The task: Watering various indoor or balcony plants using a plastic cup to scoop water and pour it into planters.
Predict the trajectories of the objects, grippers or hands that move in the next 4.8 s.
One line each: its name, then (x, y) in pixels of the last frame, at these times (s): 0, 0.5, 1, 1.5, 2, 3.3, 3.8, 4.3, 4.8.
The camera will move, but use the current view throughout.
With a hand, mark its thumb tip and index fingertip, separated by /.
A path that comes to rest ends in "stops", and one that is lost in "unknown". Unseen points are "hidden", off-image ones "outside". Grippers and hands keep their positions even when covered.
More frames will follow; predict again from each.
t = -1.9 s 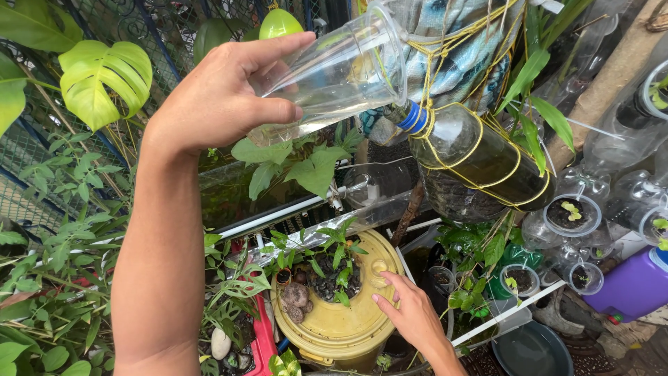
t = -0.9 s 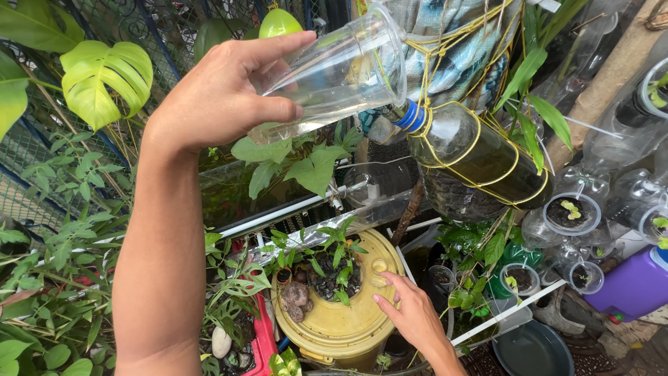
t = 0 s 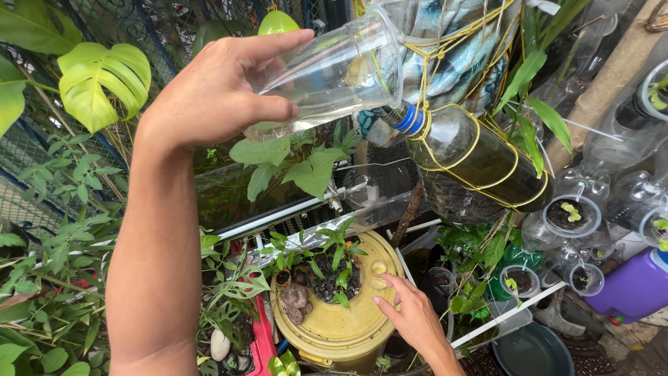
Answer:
clear plastic cup: (326, 74) (329, 74) (332, 73) (329, 73) (327, 72) (337, 72) (339, 72) stops
left hand: (285, 115)/(310, 35) (288, 116)/(313, 35) (287, 113)/(314, 32) (282, 111)/(311, 33) (282, 109)/(309, 32) (293, 105)/(324, 25) (294, 103)/(327, 24) (297, 100)/(332, 19) (295, 101)/(328, 18)

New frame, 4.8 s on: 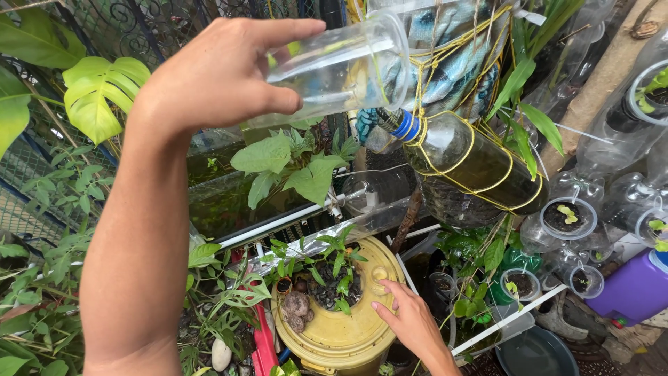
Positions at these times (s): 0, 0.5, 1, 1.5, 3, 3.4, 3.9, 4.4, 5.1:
clear plastic cup: (332, 71) (315, 105) (321, 180) (420, 330) (659, 357) (591, 335) (544, 372) (503, 363) (501, 362)
left hand: (287, 105)/(317, 23) (295, 145)/(298, 78) (301, 219)/(297, 156) (421, 365)/(405, 307) (652, 375)/(596, 350) (575, 341)/(542, 336) outside outside outside
right hand: (374, 304)/(381, 277) (365, 311)/(373, 285) (367, 324)/(374, 299) (467, 358)/(480, 314) outside (602, 342)/(601, 332) outside/(552, 371) (510, 370)/(505, 363) (507, 370)/(505, 362)

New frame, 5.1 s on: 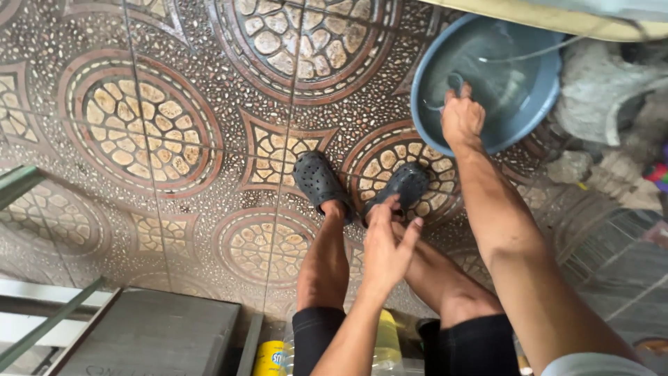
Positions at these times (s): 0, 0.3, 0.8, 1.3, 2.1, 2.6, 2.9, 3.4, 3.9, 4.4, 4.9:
clear plastic cup: (443, 94) (479, 112) (554, 100) (614, 124) hidden hidden hidden hidden hidden hidden hidden
left hand: (419, 222)/(398, 196) (406, 237)/(389, 212) (341, 231)/(324, 214) (409, 228)/(381, 198) unknown
right hand: (442, 108)/(450, 97) (482, 137)/(488, 129) (546, 138)/(573, 135) (621, 187)/(659, 186) unknown

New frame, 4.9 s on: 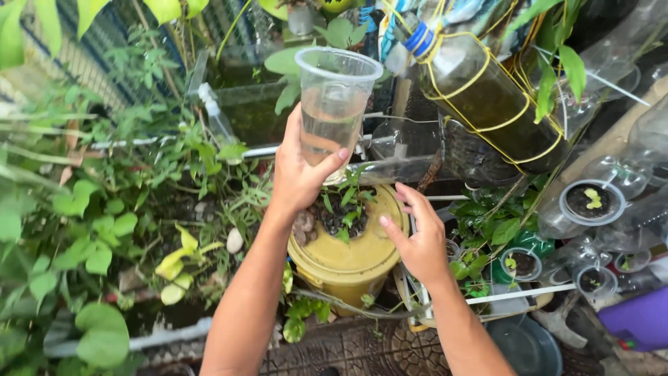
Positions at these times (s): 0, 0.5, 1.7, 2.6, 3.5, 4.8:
clear plastic cup: (333, 113) (334, 59) (333, 36) (340, 33) (340, 32) (342, 26)
left hand: (348, 152)/(311, 95) (331, 105)/(309, 39) (319, 79)/(316, 12) (321, 76)/(324, 6) (318, 70)/(325, 3) (317, 63)/outside
right hand: (383, 218)/(399, 184) (369, 229)/(386, 203) (371, 230)/(385, 207) (369, 229)/(384, 205) stops

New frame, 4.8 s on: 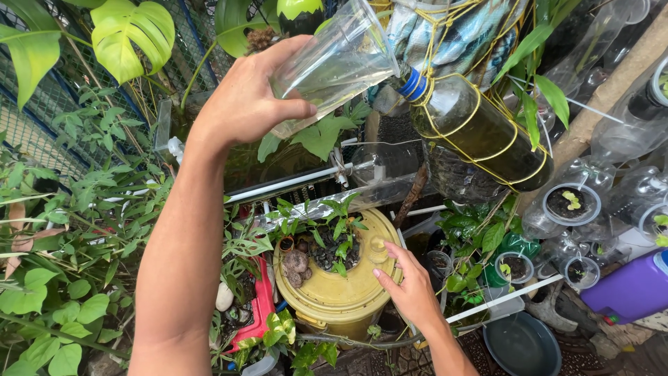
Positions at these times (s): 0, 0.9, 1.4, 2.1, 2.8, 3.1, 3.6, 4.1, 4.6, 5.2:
clear plastic cup: (331, 71) (343, 70) (347, 66) (350, 63) (347, 62) (345, 58) (345, 66) (305, 111) (270, 286) outside
left hand: (308, 114)/(309, 39) (321, 114)/(320, 38) (321, 107)/(326, 30) (322, 105)/(330, 29) (318, 106)/(325, 27) (316, 102)/(323, 24) (323, 109)/(325, 28) (319, 152)/(296, 93) (299, 324)/(253, 273) outside
right hand: (375, 270)/(384, 241) (374, 269)/(384, 241) (373, 272)/(385, 243) (373, 272)/(384, 244) (373, 273)/(384, 244) (372, 273)/(384, 244) (372, 271)/(384, 242) (363, 269)/(374, 239) (335, 311)/(336, 273) outside

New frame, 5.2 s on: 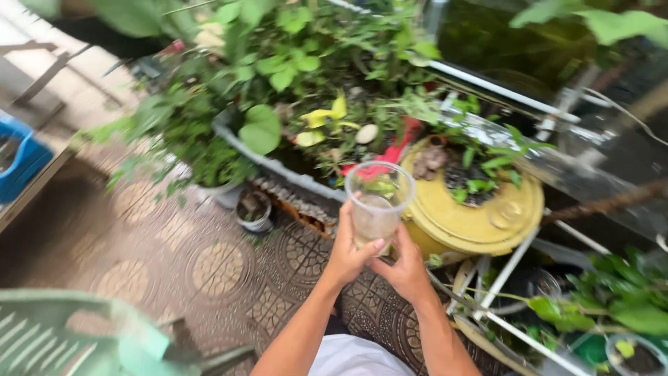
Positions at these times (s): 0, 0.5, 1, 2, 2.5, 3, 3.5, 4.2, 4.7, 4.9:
clear plastic cup: (377, 206) (238, 254) (139, 229) (40, 108) outside outside outside outside outside outside
left hand: (383, 242)/(359, 193) (219, 295)/(210, 247) (98, 280)/(86, 255) (14, 142)/outside outside outside outside outside outside outside
right hand: (363, 260)/(381, 214) (227, 294)/(246, 252) (124, 273)/(146, 234) (32, 140)/(46, 111) outside/(5, 76) outside outside outside outside outside

